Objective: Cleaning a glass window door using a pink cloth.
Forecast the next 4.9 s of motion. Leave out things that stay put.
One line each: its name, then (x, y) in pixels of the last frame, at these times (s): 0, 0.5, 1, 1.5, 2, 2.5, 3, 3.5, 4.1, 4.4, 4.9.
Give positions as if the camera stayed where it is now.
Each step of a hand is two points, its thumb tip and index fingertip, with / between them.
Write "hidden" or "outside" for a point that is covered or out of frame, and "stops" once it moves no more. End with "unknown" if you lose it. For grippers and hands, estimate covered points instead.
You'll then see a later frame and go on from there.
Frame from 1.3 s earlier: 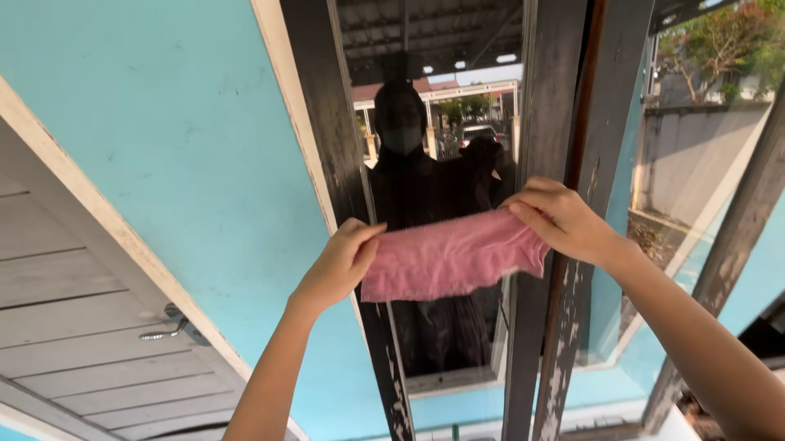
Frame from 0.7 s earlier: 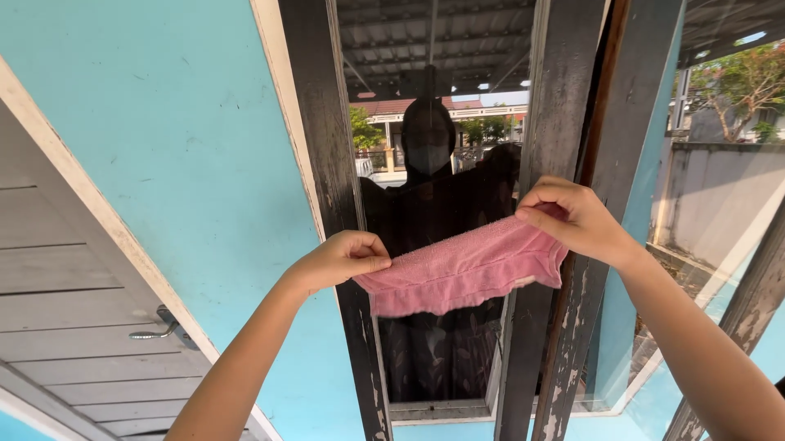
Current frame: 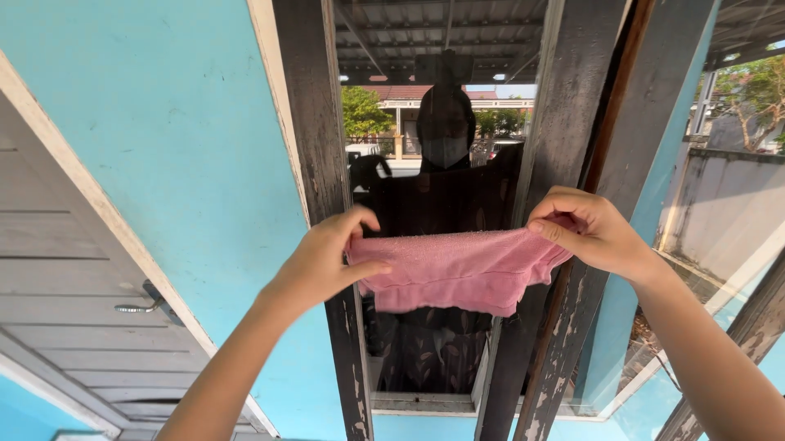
pink cloth: (459, 269) (459, 275) (430, 260) (435, 226) (433, 161) (439, 26) outside outside outside (437, 4) (436, 30)
left hand: (392, 271)/(379, 241) (358, 267)/(366, 258) (350, 231)/(356, 229) (432, 235)/(380, 198) (406, 162)/(363, 123) (397, 25)/(377, 15) (435, 3)/outside outside outside (442, 6)/outside (441, 35)/outside
right hand: (538, 227)/(534, 227) (538, 224)/(534, 224) (521, 227)/(509, 220) (460, 234)/(509, 196) (456, 181)/(482, 154) (463, 59)/outside (454, 14)/outside (439, 13)/outside (440, 14)/outside (443, 25)/outside (442, 51)/outside

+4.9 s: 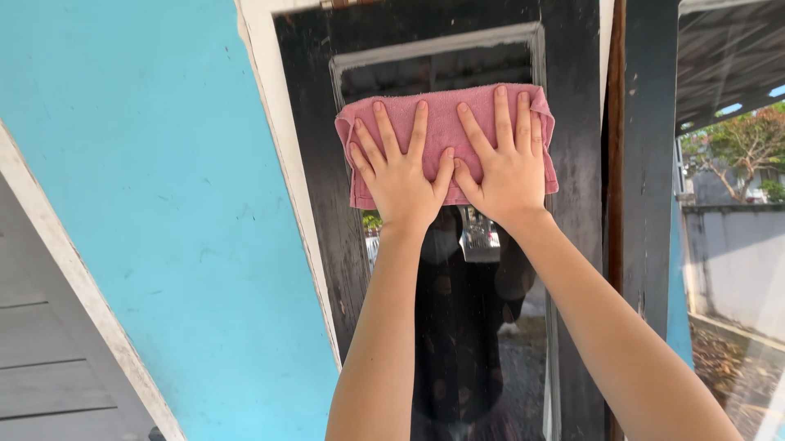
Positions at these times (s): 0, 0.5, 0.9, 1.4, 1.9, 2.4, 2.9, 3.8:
pink cloth: (446, 147) (444, 177) (444, 210) (450, 269) (449, 303) (454, 319) (452, 304) (454, 307)
left hand: (451, 150)/(422, 105) (450, 180)/(422, 140) (451, 216)/(425, 179) (453, 276)/(429, 245) (454, 310)/(432, 282) (456, 326)/(435, 295) (458, 311)/(436, 278) (456, 314)/(433, 281)
right hand: (454, 163)/(462, 107) (453, 191)/(458, 142) (454, 224)/(460, 179) (454, 278)/(463, 239) (456, 312)/(463, 275) (461, 326)/(483, 283) (460, 313)/(485, 269) (461, 317)/(485, 271)

